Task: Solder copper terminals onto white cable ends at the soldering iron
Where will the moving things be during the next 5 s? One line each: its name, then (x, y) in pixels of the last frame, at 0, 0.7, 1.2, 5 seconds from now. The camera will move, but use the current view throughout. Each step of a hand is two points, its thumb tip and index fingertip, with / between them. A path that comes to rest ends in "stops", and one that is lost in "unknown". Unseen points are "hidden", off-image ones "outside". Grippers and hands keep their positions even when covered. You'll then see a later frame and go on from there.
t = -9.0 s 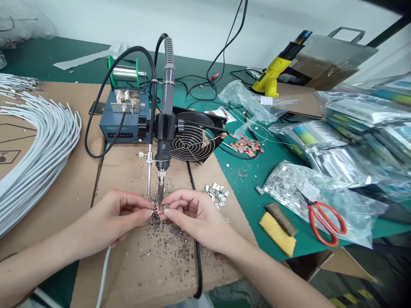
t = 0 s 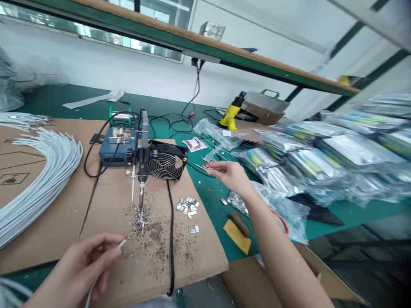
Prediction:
white cable: (96, 281) (100, 259) (100, 258) hidden
orange and silver connector: (209, 169) (143, 213) (144, 211) (136, 307)
left hand: (127, 245)/(123, 245) (138, 218)/(139, 225) (138, 216)/(138, 226) unknown
right hand: (206, 171)/(206, 170) (140, 212)/(144, 212) (140, 211)/(145, 211) outside/(131, 298)

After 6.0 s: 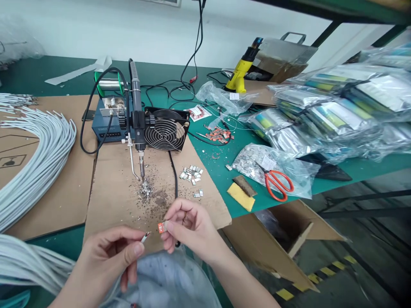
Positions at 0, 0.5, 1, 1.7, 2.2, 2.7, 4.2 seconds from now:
white cable: (143, 240) (102, 244) (108, 225) (109, 220) stops
orange and silver connector: (163, 227) (157, 198) (147, 183) (147, 182) (147, 181) (147, 180) (147, 183)
left hand: (153, 240)/(147, 241) (144, 205)/(137, 214) (142, 190)/(144, 192) (144, 188)/(142, 194) (143, 187)/(143, 194) (144, 189)/(142, 196) (143, 190)/(139, 198)
right hand: (161, 222)/(165, 222) (151, 202)/(159, 196) (142, 183)/(147, 184) (142, 182)/(148, 182) (144, 180)/(148, 180) (144, 178)/(148, 180) (146, 186)/(148, 183)

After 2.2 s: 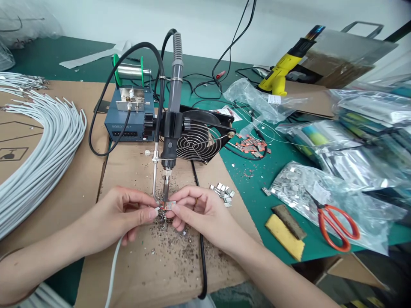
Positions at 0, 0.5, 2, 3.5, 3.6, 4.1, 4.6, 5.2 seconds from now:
white cable: (114, 259) (114, 259) (112, 261) (110, 265) (110, 266) (111, 268) outside hidden
orange and silver connector: (168, 206) (169, 206) (167, 209) (168, 210) (169, 211) (168, 212) (185, 269) hidden
left hand: (162, 213)/(159, 218) (162, 216)/(157, 222) (161, 216)/(153, 224) (164, 217)/(157, 222) (164, 216)/(159, 222) (162, 215)/(155, 222) (183, 307)/(167, 286) outside
right hand: (165, 208)/(168, 202) (167, 207)/(169, 204) (166, 215)/(167, 207) (163, 215)/(167, 208) (164, 214)/(167, 210) (162, 217)/(166, 211) (182, 291)/(187, 262) outside/(240, 295)

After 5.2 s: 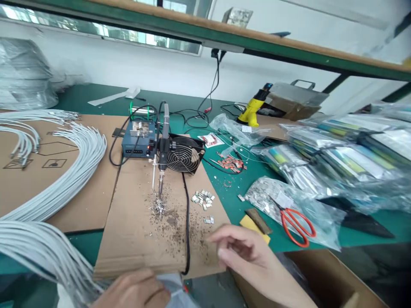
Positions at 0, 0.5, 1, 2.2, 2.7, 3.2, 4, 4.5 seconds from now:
white cable: hidden (56, 174) (190, 247) (168, 268) (170, 269) (162, 264) (162, 285) hidden
left hand: (166, 297)/outside (59, 176)/(56, 181) (196, 238)/(191, 281) (170, 268)/(163, 285) (165, 265)/(167, 280) (171, 267)/(156, 293) (166, 281)/outside unknown

